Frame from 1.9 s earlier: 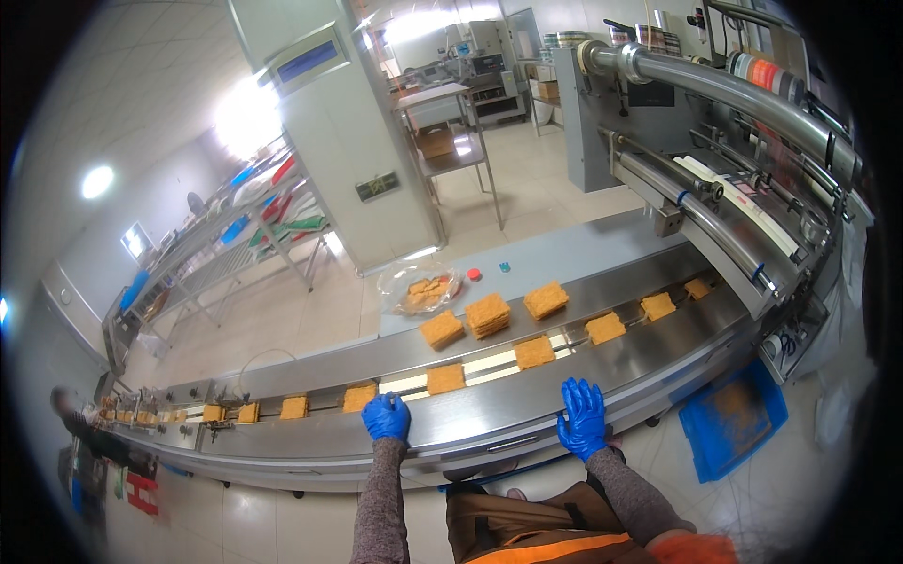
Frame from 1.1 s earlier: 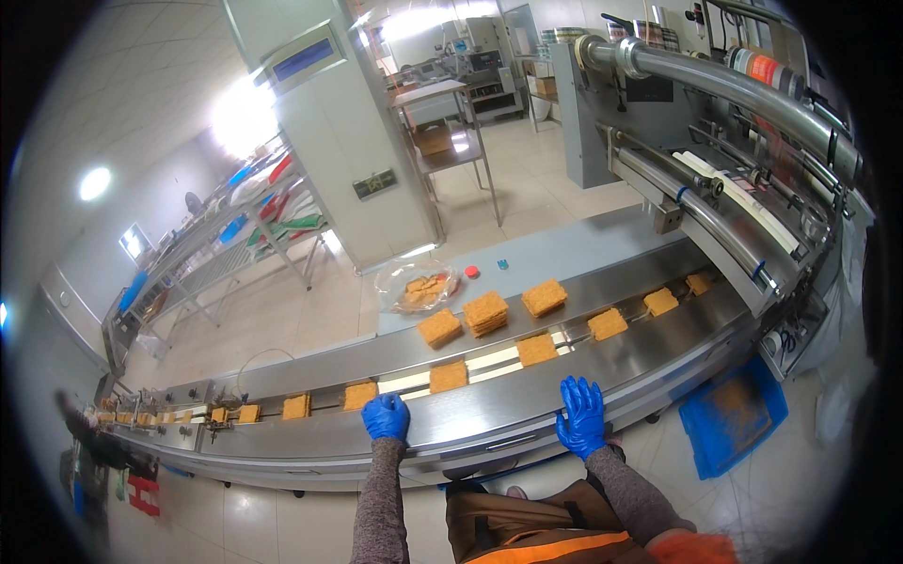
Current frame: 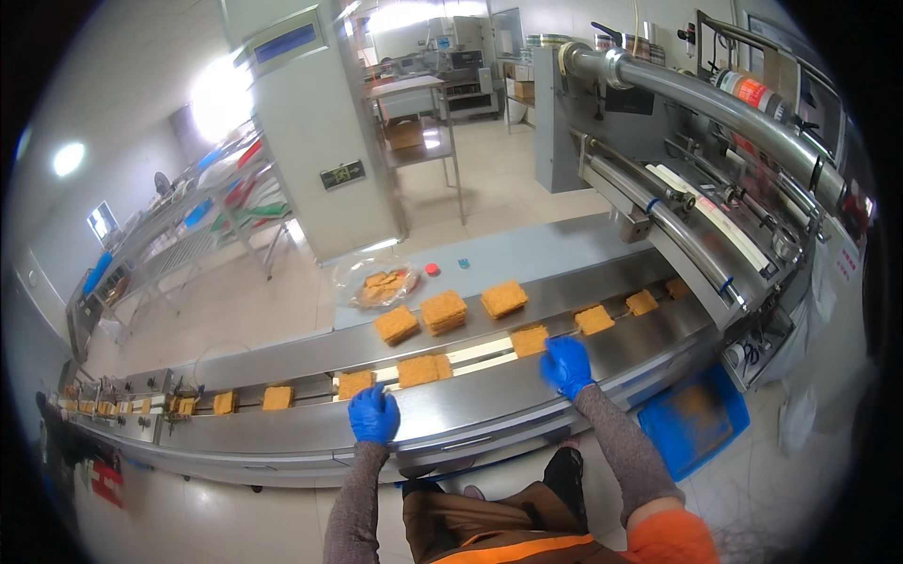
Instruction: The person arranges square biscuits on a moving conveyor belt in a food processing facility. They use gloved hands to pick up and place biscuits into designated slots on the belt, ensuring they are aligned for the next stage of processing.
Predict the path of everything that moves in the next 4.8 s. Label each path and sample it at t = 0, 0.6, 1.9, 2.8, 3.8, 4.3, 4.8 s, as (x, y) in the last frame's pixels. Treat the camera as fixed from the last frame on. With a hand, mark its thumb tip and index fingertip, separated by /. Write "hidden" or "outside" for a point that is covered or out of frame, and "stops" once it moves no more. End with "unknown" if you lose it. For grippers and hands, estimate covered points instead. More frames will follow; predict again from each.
right hand: (540, 361)/(546, 346) (541, 345)/(548, 333) (568, 333)/(579, 323) (557, 332)/(570, 321) (572, 321)/(588, 305) (562, 327)/(577, 323) (560, 330)/(574, 325)

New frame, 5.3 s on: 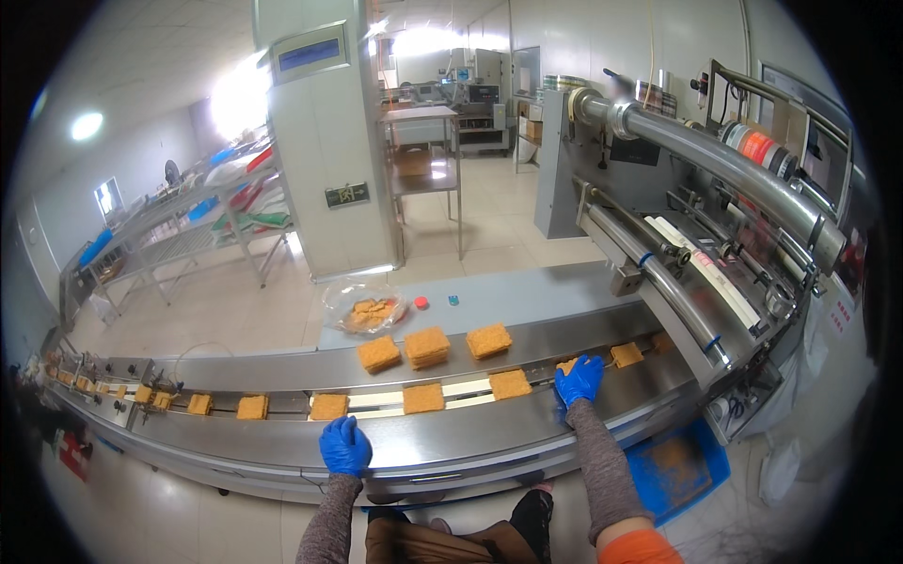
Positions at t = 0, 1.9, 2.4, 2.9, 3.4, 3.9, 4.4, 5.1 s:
square golden biscuit: hidden (610, 347) (610, 347) (610, 347) (610, 347) (610, 347) (657, 331) (649, 319)
right hand: (556, 371)/(586, 355) (580, 368)/(605, 353) (575, 370)/(596, 360) (578, 369)/(601, 358) (582, 367)/(608, 353) (576, 369)/(595, 361) (595, 363)/(625, 346) (641, 353)/(655, 338)

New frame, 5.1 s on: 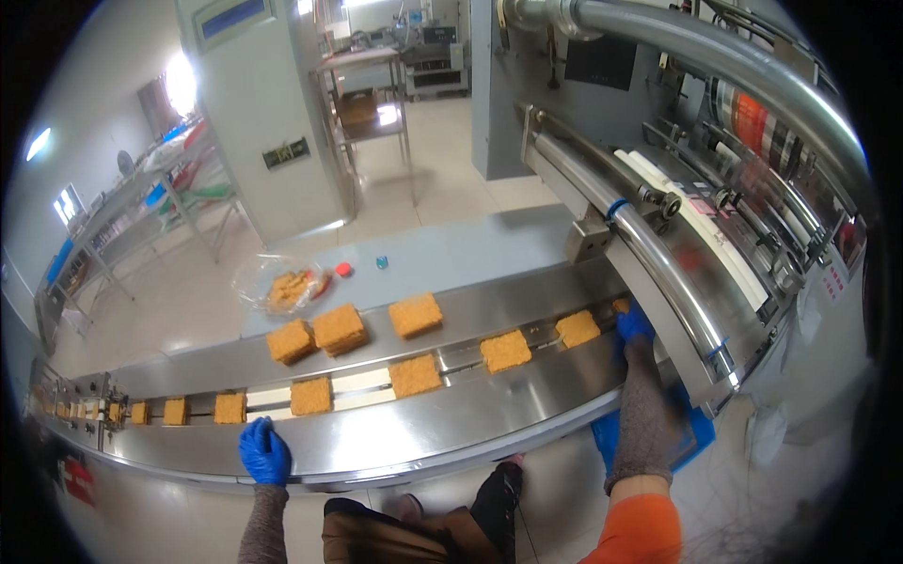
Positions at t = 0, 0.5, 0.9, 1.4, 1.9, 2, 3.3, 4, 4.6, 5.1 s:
square golden biscuit: (622, 306) (624, 300) (625, 297) (492, 385) (241, 500) (223, 502) (159, 540) (197, 381) outside (309, 516)
square golden biscuit: hidden hidden hidden hidden hidden hidden (95, 483) (95, 483) (95, 483) (246, 428)
left hand: (270, 433)/(270, 423) (259, 440)/(258, 426) (259, 439)/(257, 423) (275, 433)/(272, 419) (314, 432)/(297, 412) (308, 431)/(294, 411) (328, 434)/(308, 390) (317, 346)/(304, 308) (397, 429)/(381, 372) (314, 391)/(288, 385)
right hand: (616, 313)/(633, 295) (645, 302)/(658, 292) (651, 325)/(665, 313) (548, 370)/(566, 347) (343, 445)/(344, 408) (325, 458)/(322, 416) (483, 389)/(494, 395) (486, 388)/(489, 383) (397, 396)/(401, 380) (429, 390)/(430, 371)

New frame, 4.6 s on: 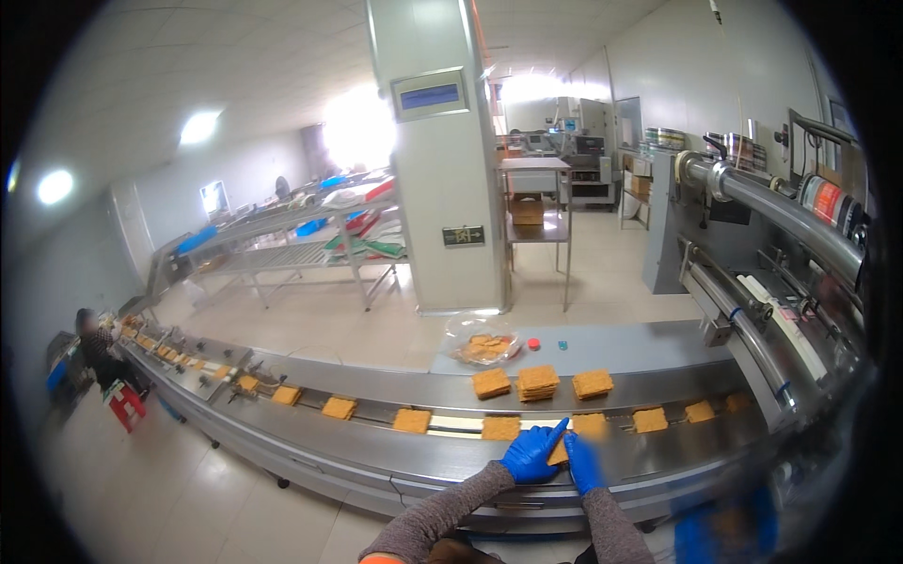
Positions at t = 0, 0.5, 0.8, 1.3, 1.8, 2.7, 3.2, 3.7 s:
square golden biscuit: (560, 448) (578, 452) (578, 443) (592, 423) (695, 397) (695, 397) (695, 397) hidden
square golden biscuit: (412, 420) (473, 425) (520, 425) (537, 446) (536, 439) (522, 447) (528, 447) (516, 381)
left hand: (560, 464)/(562, 418) (485, 431)/(459, 422) (507, 424)/(502, 419) (516, 454)/(512, 442) (519, 453)/(509, 431) (502, 462)/(498, 443) (511, 474)/(492, 434) (502, 404)/(495, 371)
right hand: (565, 441)/(565, 433) (584, 445)/(586, 431) (577, 433)/(582, 420) (592, 422)/(608, 410) (537, 458)/(560, 429) (618, 430)/(631, 419) (619, 427)/(632, 419) (612, 430)/(622, 423)

